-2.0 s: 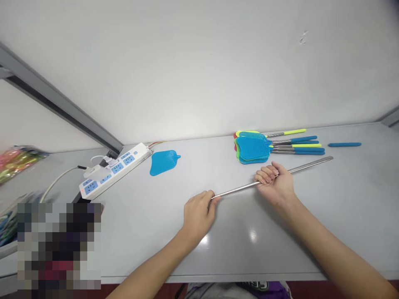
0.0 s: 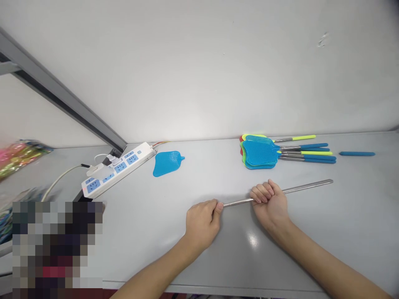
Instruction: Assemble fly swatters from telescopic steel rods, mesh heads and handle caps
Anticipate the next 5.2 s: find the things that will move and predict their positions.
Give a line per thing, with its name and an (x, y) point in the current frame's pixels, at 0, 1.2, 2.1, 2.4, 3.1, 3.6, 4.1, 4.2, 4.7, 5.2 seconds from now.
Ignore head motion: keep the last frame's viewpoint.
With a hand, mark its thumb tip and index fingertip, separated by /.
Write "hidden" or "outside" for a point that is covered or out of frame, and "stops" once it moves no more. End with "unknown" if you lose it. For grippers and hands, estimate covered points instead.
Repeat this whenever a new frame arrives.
telescopic steel rod: (262, 197) (263, 193) (259, 198) (259, 196) (266, 188) (267, 189) (268, 188) (268, 189) (266, 190) (272, 187)
left hand: (219, 204)/(214, 219) (221, 204)/(216, 219) (221, 205)/(215, 220) (224, 206)/(217, 219) (221, 201)/(221, 208) (221, 203)/(219, 212) (220, 206)/(219, 218) (220, 206)/(218, 218) (221, 206)/(219, 219) (231, 211)/(228, 214)
right hand: (268, 180)/(273, 196) (278, 172)/(284, 185) (270, 180)/(276, 194) (270, 177)/(278, 189) (281, 170)/(290, 180) (283, 169)/(291, 178) (290, 164)/(293, 182) (289, 165)/(291, 183) (283, 166)/(288, 183) (295, 159)/(302, 175)

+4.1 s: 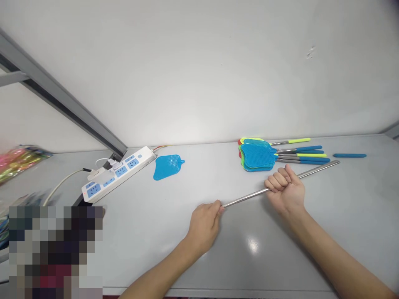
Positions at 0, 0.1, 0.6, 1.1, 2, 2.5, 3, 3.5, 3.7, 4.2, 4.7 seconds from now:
telescopic steel rod: (267, 189) (267, 190) (264, 191) (270, 188) (271, 191) (268, 192) (267, 191) (270, 188) (264, 192) (266, 194) (260, 198)
left hand: (221, 208)/(220, 220) (221, 208)/(219, 220) (222, 208)/(220, 220) (231, 212)/(228, 216) (231, 220)/(224, 232) (230, 219)/(223, 231) (232, 217)/(224, 230) (233, 215)/(227, 228) (234, 215)/(228, 228) (235, 219)/(227, 232) (233, 219)/(225, 233)
right hand: (287, 166)/(290, 183) (286, 167)/(289, 184) (280, 168)/(285, 184) (292, 161)/(298, 176) (292, 160)/(295, 176) (284, 163)/(287, 180) (283, 164)/(288, 179) (284, 160)/(287, 167) (284, 162)/(286, 171) (283, 167)/(289, 182) (277, 170)/(282, 185)

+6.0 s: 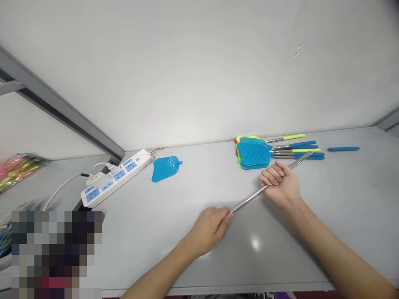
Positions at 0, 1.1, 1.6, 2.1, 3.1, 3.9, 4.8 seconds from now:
telescopic steel rod: (262, 189) (262, 191) (262, 187) (260, 185) (259, 180) (236, 182) (226, 185)
left hand: (231, 215)/(224, 228) (229, 213)/(222, 228) (230, 212)/(221, 226) (226, 209)/(223, 222) (216, 199)/(219, 202) (192, 184)/(202, 180) (192, 185)/(199, 181)
right hand: (275, 162)/(282, 176) (276, 165)/(281, 182) (277, 160)/(284, 175) (280, 157)/(280, 161) (282, 158)/(286, 155) (254, 174)/(251, 173) (264, 173)/(266, 172)

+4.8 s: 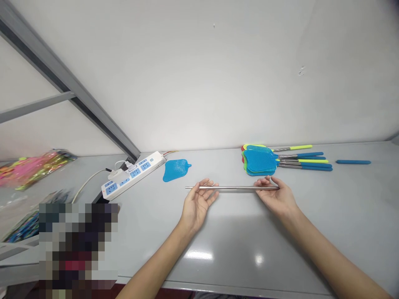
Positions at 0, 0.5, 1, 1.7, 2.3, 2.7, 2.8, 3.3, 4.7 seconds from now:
telescopic steel rod: (233, 188) (238, 187) (234, 197) (233, 200) (239, 193) (241, 190) (242, 188) (269, 196) (265, 213)
left hand: (201, 185)/(207, 182) (202, 173)/(201, 184) (200, 183)/(199, 196) (203, 187)/(203, 201) (208, 182)/(209, 196) (208, 180)/(213, 192) (210, 179)/(218, 188) (259, 216)/(257, 214) (259, 216)/(251, 234)
right hand: (270, 180)/(272, 179) (278, 184)/(283, 194) (275, 186)/(280, 200) (270, 191)/(277, 204) (276, 180)/(285, 190) (276, 178)/(283, 186) (278, 177)/(284, 184) (301, 165)/(308, 173) (293, 164)/(297, 181)

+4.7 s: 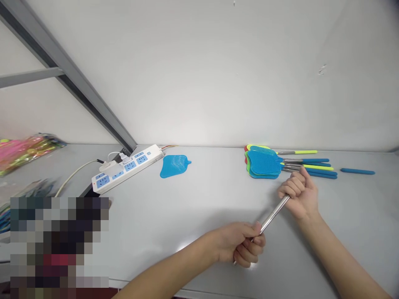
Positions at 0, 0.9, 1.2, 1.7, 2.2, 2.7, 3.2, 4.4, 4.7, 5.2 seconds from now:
telescopic steel rod: (269, 219) (262, 208) (269, 208) (269, 209) (267, 210) (265, 210) (264, 210) (262, 211) (267, 206) (260, 199)
left hand: (264, 223)/(255, 242) (256, 211)/(246, 230) (260, 215)/(250, 233) (260, 216)/(250, 233) (256, 219)/(247, 234) (255, 219)/(245, 232) (257, 217)/(246, 232) (256, 213)/(248, 232) (254, 208)/(253, 228) (241, 202)/(236, 212)
right hand: (303, 170)/(305, 188) (299, 169)/(298, 182) (303, 166)/(306, 178) (300, 170)/(307, 185) (296, 172)/(303, 187) (296, 173)/(300, 187) (294, 175)/(298, 189) (290, 176)/(295, 191) (301, 173)/(306, 189) (302, 181)/(305, 194)

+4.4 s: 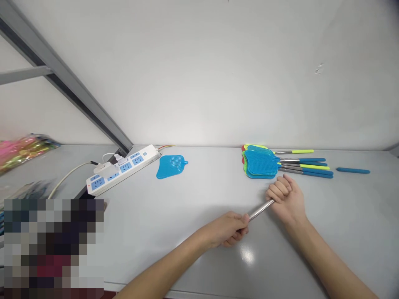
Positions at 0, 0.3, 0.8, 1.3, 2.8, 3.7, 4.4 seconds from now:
telescopic steel rod: (257, 212) (262, 207) (255, 199) (251, 199) (251, 204) (261, 205) (265, 201)
left hand: (251, 215)/(243, 233) (249, 210)/(248, 229) (237, 204)/(232, 213) (233, 200)/(228, 209) (232, 202)/(228, 220) (244, 210)/(240, 225) (245, 212)/(241, 220)
right hand: (285, 177)/(290, 192) (296, 174)/(300, 190) (297, 182)/(299, 194) (292, 184)/(294, 196) (292, 186)/(289, 200) (296, 179)/(297, 193) (312, 174)/(309, 188)

